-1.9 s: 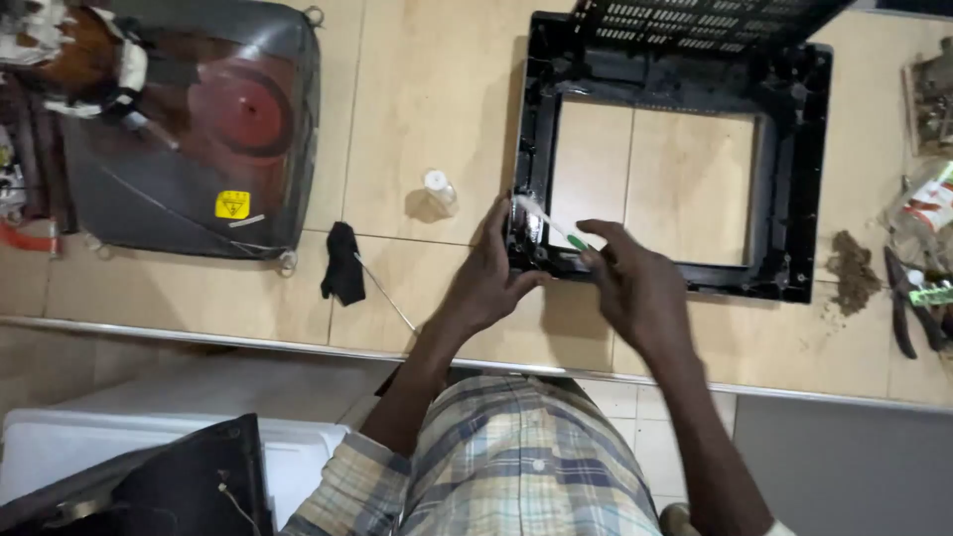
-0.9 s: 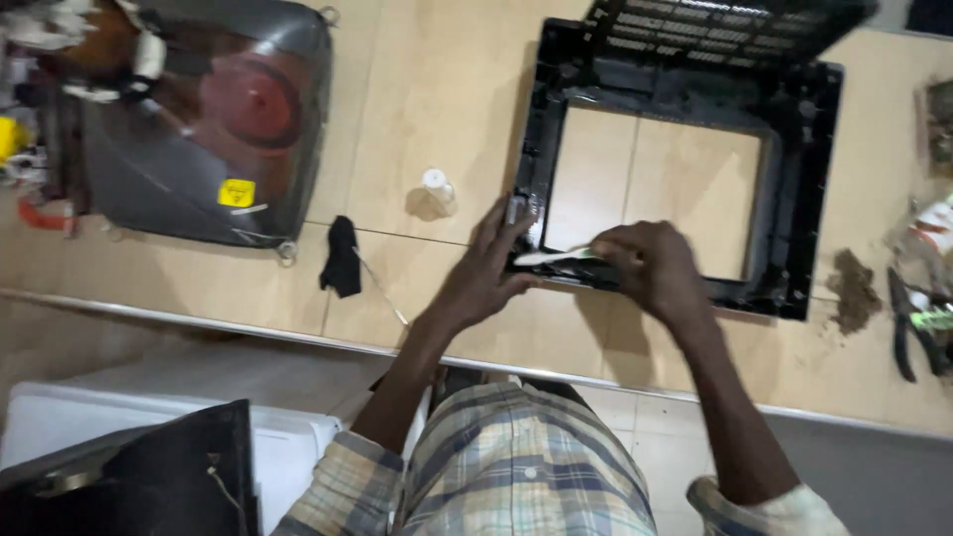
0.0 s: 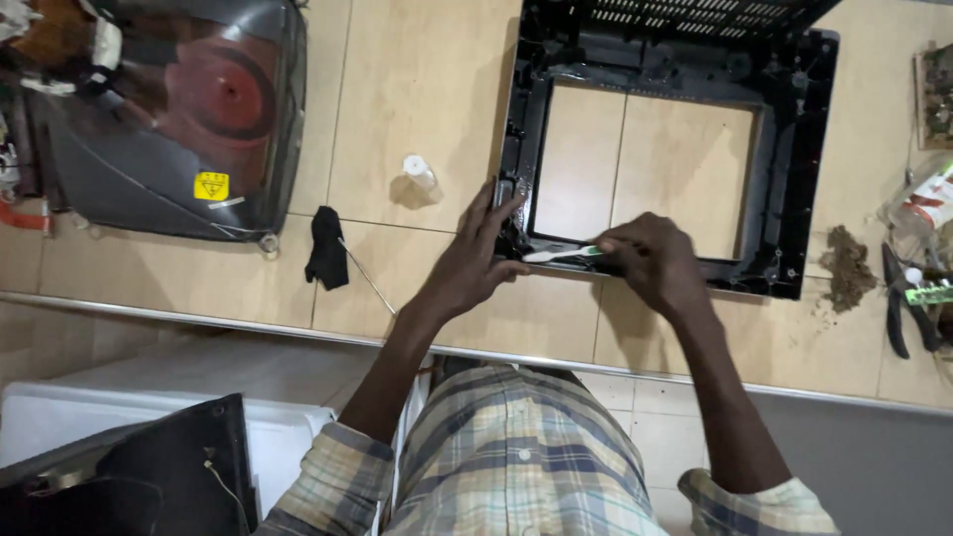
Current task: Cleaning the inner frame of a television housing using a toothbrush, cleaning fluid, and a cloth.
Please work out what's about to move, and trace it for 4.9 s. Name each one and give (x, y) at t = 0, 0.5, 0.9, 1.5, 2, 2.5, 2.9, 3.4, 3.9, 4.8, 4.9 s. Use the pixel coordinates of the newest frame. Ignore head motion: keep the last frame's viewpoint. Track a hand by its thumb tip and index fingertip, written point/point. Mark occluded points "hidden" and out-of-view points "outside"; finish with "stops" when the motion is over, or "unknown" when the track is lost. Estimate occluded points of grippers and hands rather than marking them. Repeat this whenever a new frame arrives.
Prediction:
black plastic television housing: (666, 143) (671, 141) (673, 139) (669, 147) (676, 135) (679, 146) (686, 148) (696, 146) (702, 146) (692, 144) (689, 148)
white and green toothbrush: (578, 252) (588, 254) (604, 259) (568, 265) (598, 267) (586, 266) (591, 245) (601, 255) (589, 252) (561, 260) (566, 258)
left hand: (538, 275)/(525, 195) (536, 274)/(527, 198) (523, 219)/(528, 203) (530, 210)/(516, 212) (531, 197)/(515, 206) (533, 201)/(519, 209) (532, 199)/(519, 206) (535, 202)/(529, 202) (536, 199)/(535, 188) (511, 203)/(533, 173) (511, 207)/(532, 174)
right hand: (603, 243)/(593, 244) (620, 248)/(608, 242) (629, 273)/(619, 262) (599, 276)/(580, 266) (636, 284)/(613, 269) (611, 276)/(594, 260) (613, 246)/(597, 235) (633, 269)/(610, 255) (616, 263)/(597, 253) (600, 295)/(567, 277) (605, 282)/(574, 263)

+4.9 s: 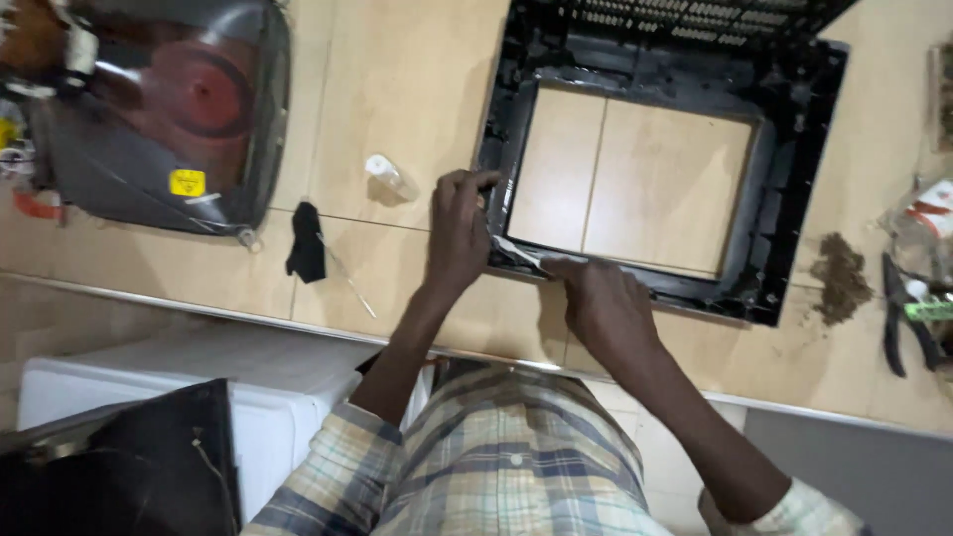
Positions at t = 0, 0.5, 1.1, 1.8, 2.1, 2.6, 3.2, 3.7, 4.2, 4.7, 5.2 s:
black plastic television housing: (658, 152) (657, 152) (658, 147) (657, 150) (658, 152) (658, 151) (660, 148) (660, 137) (657, 129) (630, 136) (616, 143)
white and green toothbrush: (533, 261) (581, 264) (599, 262) (613, 273) (616, 282) (579, 277) (570, 267) (561, 264) (552, 267) (510, 260) (511, 272)
left hand: (478, 208)/(499, 175) (472, 215)/(498, 183) (475, 205)/(498, 178) (474, 218)/(499, 178) (471, 217)/(497, 175) (473, 218)/(498, 174) (472, 208)/(500, 172) (478, 194)/(492, 158) (478, 193)/(491, 158) (457, 187)/(480, 153) (459, 192)/(481, 161)
right hand: (571, 287)/(543, 265) (615, 277)/(590, 262) (642, 290)/(609, 264) (647, 277)/(618, 273) (661, 287)/(634, 276) (615, 285)/(586, 274) (597, 275)/(574, 269) (587, 269)/(564, 260) (586, 280)/(567, 266) (550, 277)/(519, 259) (551, 293)/(525, 264)

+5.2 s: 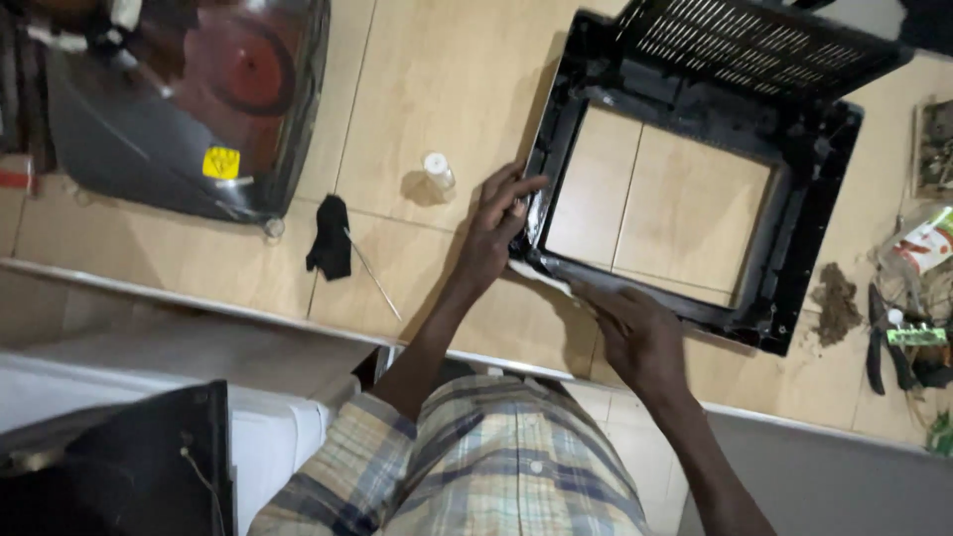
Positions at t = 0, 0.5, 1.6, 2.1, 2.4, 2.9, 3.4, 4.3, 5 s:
white and green toothbrush: (560, 286) (533, 253) (774, 323) (670, 346) (637, 309) (555, 171) (556, 168) (679, 296) (669, 289)
small clear bottle with white cap: (439, 174) (439, 174) (439, 174) (439, 174) (439, 174) (439, 174) (439, 174) (439, 174) (504, 137)
left hand: (523, 204)/(543, 174) (500, 193)/(518, 160) (533, 173)/(545, 133) (573, 153)/(569, 115) (559, 169)/(550, 122) (549, 202)/(526, 152) (547, 201)/(526, 152) (492, 221)/(467, 214) (488, 169)/(511, 114)
right hand: (599, 309)/(577, 280) (540, 288)/(536, 253) (737, 336)/(743, 333) (650, 368)/(648, 378) (661, 332)/(644, 319) (570, 208)/(558, 184) (560, 208)/(559, 200) (703, 329)/(687, 310) (695, 321)/(679, 301)

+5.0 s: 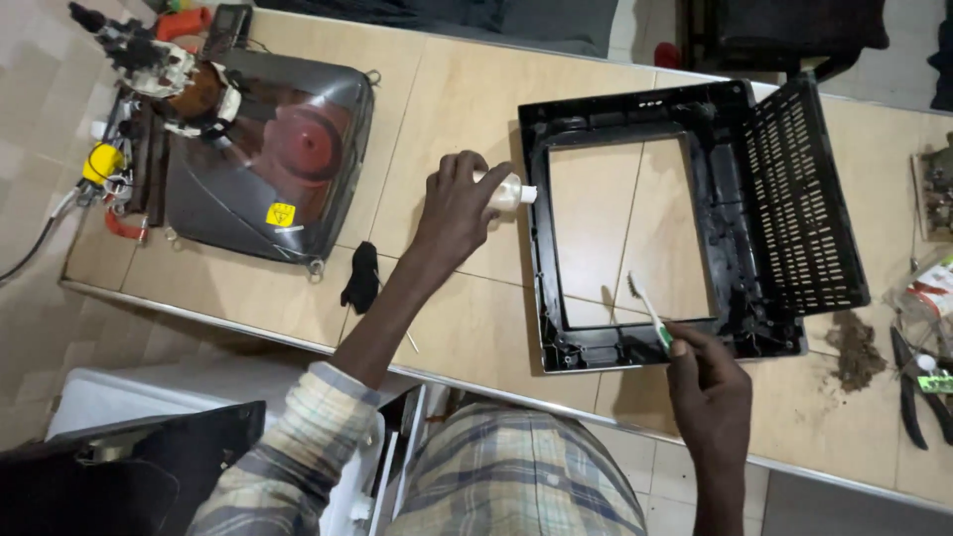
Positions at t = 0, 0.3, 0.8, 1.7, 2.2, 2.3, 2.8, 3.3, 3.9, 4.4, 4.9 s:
white and green toothbrush: (655, 319) (671, 327) (653, 311) (640, 299) (618, 253) (627, 248) (615, 261) (654, 266) (685, 282) (683, 286) (671, 273)
small clear bottle with white cap: (506, 192) (517, 194) (521, 200) (478, 203) (461, 205) stops
small black cloth: (360, 278) (360, 278) (360, 278) (360, 278) (360, 278) (360, 278) (371, 269) (464, 236) (588, 196) (562, 206) (547, 279)
left hand: (493, 218)/(509, 172) (501, 217)/(523, 174) (500, 213)/(529, 177) (492, 212)/(475, 174) (481, 230)/(435, 188) (476, 241)/(429, 210) (378, 286)/(361, 262) (470, 231)/(451, 206) (630, 272)/(609, 207) (586, 249)/(585, 228) (545, 277)/(541, 261)
right hand: (680, 347)/(668, 331) (693, 357)/(682, 341) (677, 336)/(664, 321) (660, 319)/(649, 304) (635, 269)/(628, 258) (642, 267)/(636, 256) (632, 281)/(629, 278) (668, 294)/(665, 289) (705, 314)/(701, 310) (704, 317)/(698, 313) (693, 300)/(689, 294)

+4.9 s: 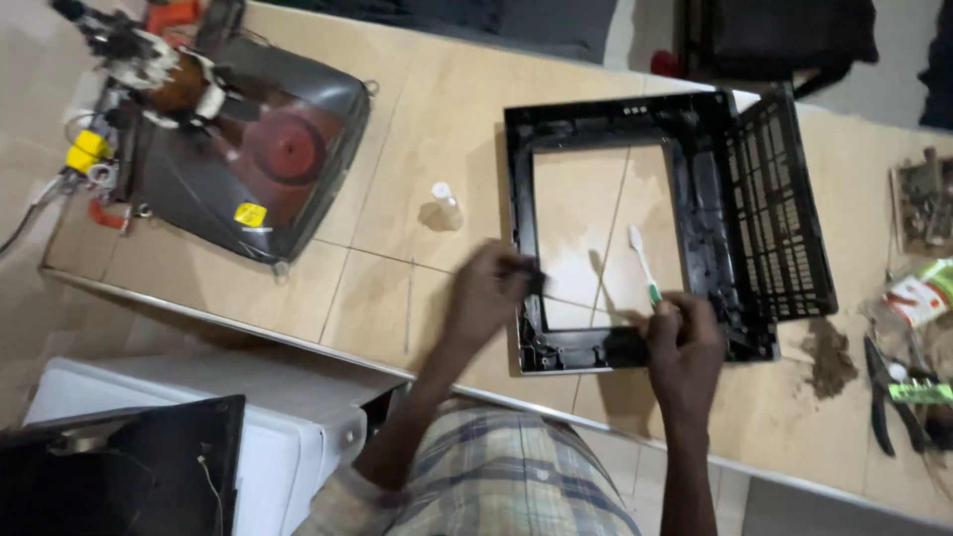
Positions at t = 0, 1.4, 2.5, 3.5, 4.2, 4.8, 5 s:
white and green toothbrush: (648, 275) (547, 273) (543, 288) (537, 242) (528, 225) (526, 214) (529, 215)
small black cloth: (529, 278) (470, 279) stops
left hand: (525, 276)/(521, 261) (516, 243)/(510, 218) (518, 240)/(517, 213) (524, 240)/(524, 212) (519, 240)/(517, 216) (525, 235)/(523, 200) (531, 233)/(528, 199)
right hand: (667, 303)/(664, 297) (563, 296)/(559, 286) (547, 301)/(542, 298) (549, 248)/(542, 252) (538, 238)/(529, 245) (536, 227)/(529, 230) (534, 234)/(527, 239)

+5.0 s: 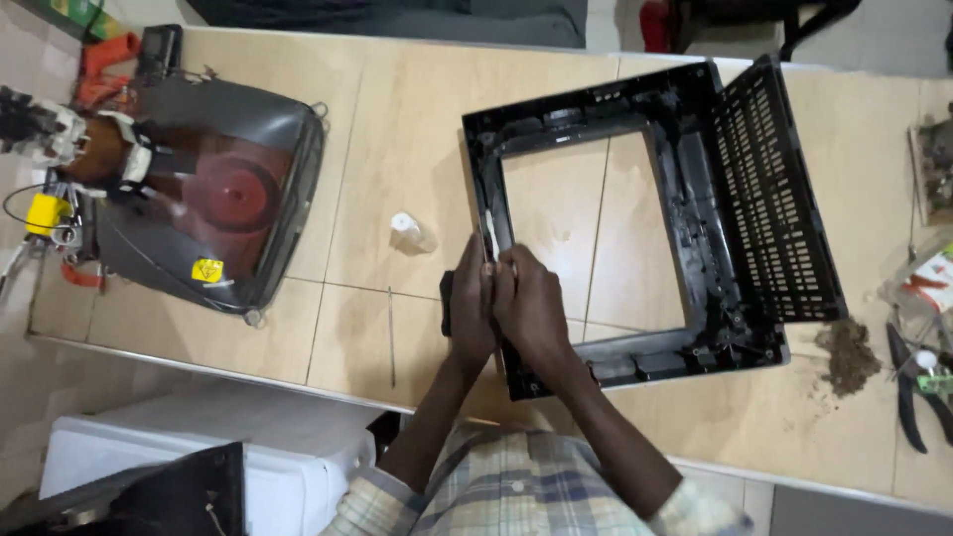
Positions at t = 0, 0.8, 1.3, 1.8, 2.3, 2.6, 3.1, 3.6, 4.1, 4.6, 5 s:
black plastic television housing: (646, 226) (651, 221) (649, 228) (653, 231) (644, 230) (644, 231) (629, 231) (626, 235) (623, 224) (618, 227) (612, 224)
white and green toothbrush: (493, 243) (544, 221) (493, 224) (497, 233) (495, 226) (488, 223) (486, 214) (500, 274) (509, 253) (484, 184) (504, 294)
left hand: (497, 261)/(491, 223) (495, 264)/(484, 227) (484, 274)/(492, 225) (490, 268)/(505, 225) (495, 267)/(484, 228) (492, 273)/(481, 231) (488, 266)/(477, 229) (482, 266)/(469, 228) (479, 259)/(468, 223) stops
right hand: (500, 263)/(494, 268) (565, 239)/(551, 238) (507, 236)/(504, 244) (508, 248)/(506, 262) (507, 233)/(502, 241) (499, 233)/(491, 242) (496, 245)/(491, 238) (515, 298)/(513, 293) (524, 276)/(520, 262) (486, 230)/(487, 210) (521, 329)/(515, 305)

